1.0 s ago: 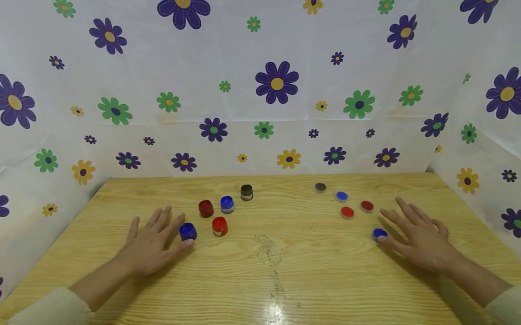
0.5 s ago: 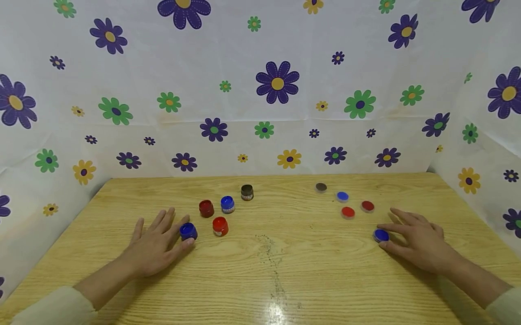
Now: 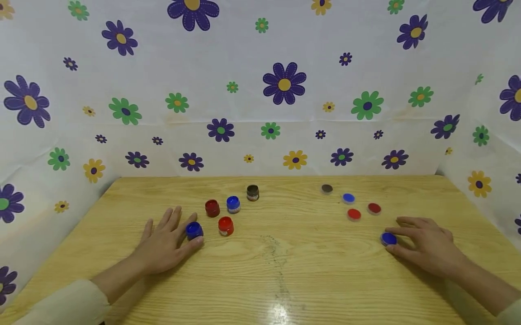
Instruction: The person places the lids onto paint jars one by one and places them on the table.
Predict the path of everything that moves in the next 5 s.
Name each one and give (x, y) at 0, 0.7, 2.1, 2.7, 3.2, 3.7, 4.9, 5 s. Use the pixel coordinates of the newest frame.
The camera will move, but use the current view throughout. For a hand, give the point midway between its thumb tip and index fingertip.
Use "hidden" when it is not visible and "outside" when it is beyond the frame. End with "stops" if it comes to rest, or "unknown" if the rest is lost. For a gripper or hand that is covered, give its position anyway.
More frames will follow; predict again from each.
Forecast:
dark blue paint jar: (195, 232) (194, 231) (208, 245) (224, 252) (252, 256) (278, 238) (287, 239) (288, 241)
dark blue jar lid: (389, 239) (389, 239) (382, 231) (348, 238) (317, 250) (309, 237) (307, 224) (306, 226)
right hand: (370, 235) (370, 235) (366, 230) (333, 238) (305, 249) (295, 233) (296, 221) (295, 222)

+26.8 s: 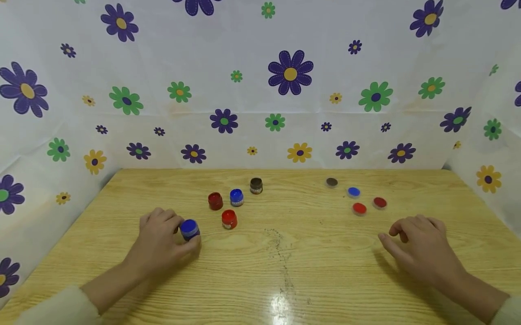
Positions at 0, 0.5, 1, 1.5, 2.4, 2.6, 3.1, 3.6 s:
dark blue paint jar: (190, 232) (186, 216) (180, 207) (174, 210) stops
dark blue jar lid: (188, 227) (184, 210) (178, 201) (172, 205) stops
bright red jar lid: (359, 209) (359, 209) (359, 209) (359, 208) (357, 211) (356, 214) (348, 219) (335, 231)
left hand: (189, 232) (184, 217) (177, 209) (172, 211) (172, 207) (182, 209) (212, 222) (223, 221)
right hand: (369, 232) (359, 218) (353, 208) (347, 207) (343, 211) (341, 214) (333, 218) (320, 228)

